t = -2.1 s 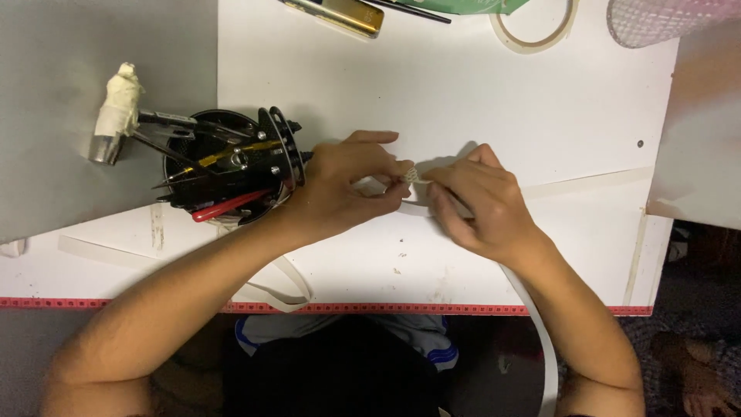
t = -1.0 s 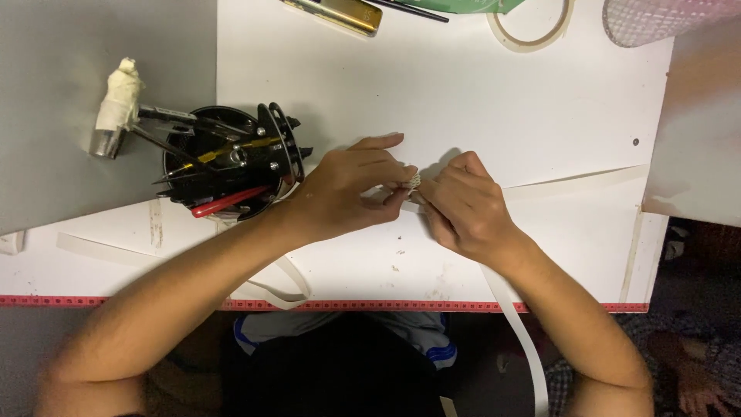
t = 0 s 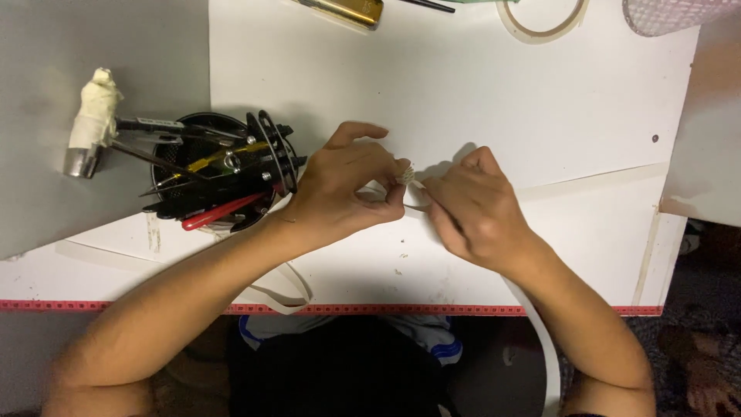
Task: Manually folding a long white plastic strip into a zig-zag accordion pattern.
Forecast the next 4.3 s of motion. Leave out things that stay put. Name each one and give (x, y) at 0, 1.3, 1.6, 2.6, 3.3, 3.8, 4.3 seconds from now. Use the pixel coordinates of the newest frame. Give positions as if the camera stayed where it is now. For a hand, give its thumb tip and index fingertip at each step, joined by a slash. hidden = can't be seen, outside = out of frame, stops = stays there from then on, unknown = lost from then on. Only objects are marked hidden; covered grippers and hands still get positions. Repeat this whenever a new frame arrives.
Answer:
long white plastic strip with zig-zag folded end: (410, 178) (419, 202) (420, 201) (424, 204) (431, 174) (484, 136) (505, 112)
left hand: (407, 187)/(398, 188) (416, 213)/(419, 208) (418, 211)/(418, 209) (422, 201)/(430, 202) (405, 164)/(408, 130) (396, 138)/(403, 117) (394, 145)/(393, 143)
right hand: (425, 197)/(418, 191) (423, 189)/(428, 202) (413, 196)/(419, 190) (439, 194)/(411, 172) (434, 173)/(432, 138) (495, 127)/(491, 124) (545, 101)/(540, 110)

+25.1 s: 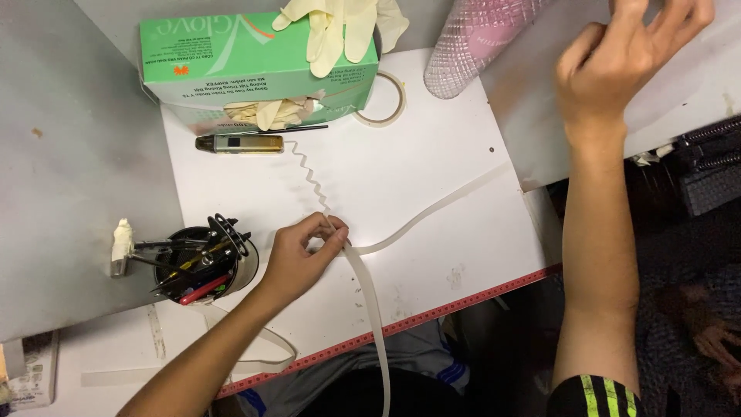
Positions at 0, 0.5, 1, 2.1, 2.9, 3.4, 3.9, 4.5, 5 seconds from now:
right hand: (618, 41)/outside (614, 42)/outside (617, 45)/(623, 1) (619, 46)/outside unknown

